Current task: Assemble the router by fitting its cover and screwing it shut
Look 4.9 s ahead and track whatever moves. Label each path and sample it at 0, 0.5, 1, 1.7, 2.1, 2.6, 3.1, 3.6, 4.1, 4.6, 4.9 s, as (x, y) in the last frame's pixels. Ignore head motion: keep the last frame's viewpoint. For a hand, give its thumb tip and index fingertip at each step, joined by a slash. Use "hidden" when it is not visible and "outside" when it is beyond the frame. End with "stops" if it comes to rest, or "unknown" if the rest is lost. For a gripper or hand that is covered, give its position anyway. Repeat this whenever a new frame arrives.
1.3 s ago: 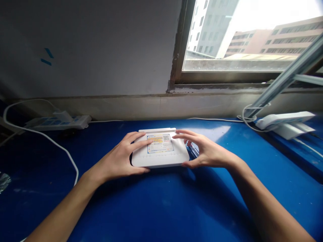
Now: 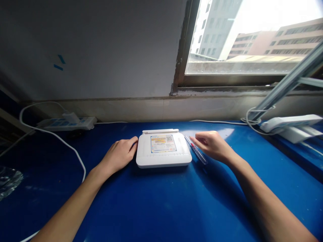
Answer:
white router: (164, 149) (164, 149) (164, 149) (164, 149) (163, 149) (174, 132) (156, 146) (161, 147) (163, 149) (163, 149) (167, 150)
clear-handled screwdriver: (196, 151) (196, 151) (196, 151) (196, 151) (196, 151) (196, 151) (196, 151) (198, 151) (204, 138) (207, 131) (207, 131)
left hand: (138, 143)/(137, 149) (137, 142)/(137, 147) (137, 143)/(138, 147) (173, 157)/(173, 138) (181, 173)/(184, 137) (183, 153)/(183, 105) (152, 162)/(141, 124) (152, 166)/(147, 132) (153, 167)/(150, 133) (153, 168)/(149, 132) (159, 166)/(160, 133)
right hand: (191, 138)/(206, 145) (189, 144)/(200, 149) (190, 143)/(192, 146) (196, 139)/(200, 139) (197, 137)/(201, 138) (197, 131)/(200, 135) (190, 134)/(191, 138) (193, 148)/(196, 147) (198, 134)/(199, 135) (204, 128)/(202, 132) (204, 129)/(202, 132)

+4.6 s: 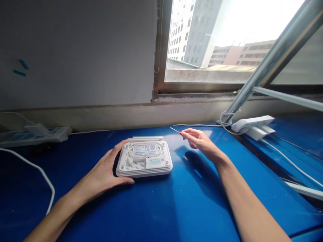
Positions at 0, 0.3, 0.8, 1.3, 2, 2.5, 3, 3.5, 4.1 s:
clear-handled screwdriver: (184, 136) (185, 136) (185, 141) (177, 136) (164, 138) (166, 134) (160, 133) (166, 135) (166, 135)
left hand: (133, 179)/(129, 140) (139, 175)/(140, 141) (154, 179)/(156, 142) (142, 177)/(145, 145) (142, 176)/(144, 148) stops
right hand: (182, 133)/(181, 137) (181, 134)/(181, 137) (181, 142)/(178, 142) (174, 138)/(173, 139) (166, 139)/(162, 141) (160, 134)/(158, 131) (161, 132)/(147, 118) (164, 136)/(154, 121) (162, 136)/(151, 124)

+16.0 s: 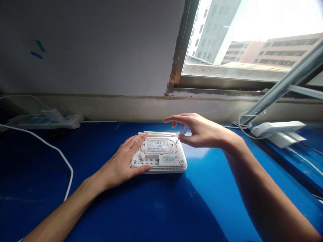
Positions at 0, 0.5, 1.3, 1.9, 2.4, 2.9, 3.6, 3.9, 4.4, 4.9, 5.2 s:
clear-handled screwdriver: (183, 132) (179, 131) (194, 128) (181, 132) (181, 131) (182, 131) (183, 130) (182, 131) stops
left hand: (148, 166)/(147, 134) (149, 166)/(148, 135) (174, 155)/(171, 139) (170, 159)/(169, 139) stops
right hand: (178, 136)/(163, 122) (175, 137)/(172, 120) (186, 131)/(194, 112) (173, 131)/(176, 133) (171, 126)/(168, 127) (176, 132)/(164, 117) (177, 132)/(164, 119) (178, 132)/(163, 119) (173, 131)/(167, 127) (176, 130)/(164, 122) (174, 131)/(164, 122)

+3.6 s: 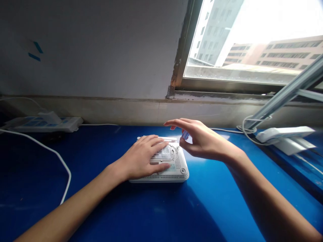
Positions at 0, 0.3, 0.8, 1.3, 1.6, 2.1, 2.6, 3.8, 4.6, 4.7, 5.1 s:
clear-handled screwdriver: (184, 136) (183, 137) (183, 136) (182, 137) (181, 136) (184, 137) (182, 136) (188, 131) (218, 125) (220, 125) (220, 126)
left hand: (171, 167)/(169, 145) (171, 166)/(170, 144) (170, 166)/(169, 144) (170, 166)/(169, 144) (171, 167)/(170, 145) (159, 150)/(160, 144) (155, 145)/(157, 143) (158, 146)/(160, 143) (189, 151)/(191, 153) stops
right hand: (178, 139)/(164, 125) (179, 138)/(163, 124) (173, 137)/(167, 132) (177, 136)/(164, 128) (175, 138)/(164, 128) (179, 140)/(165, 126) (175, 137)/(166, 129) (186, 135)/(174, 118) (213, 131)/(209, 118) (215, 131)/(211, 118) (215, 132)/(210, 118)

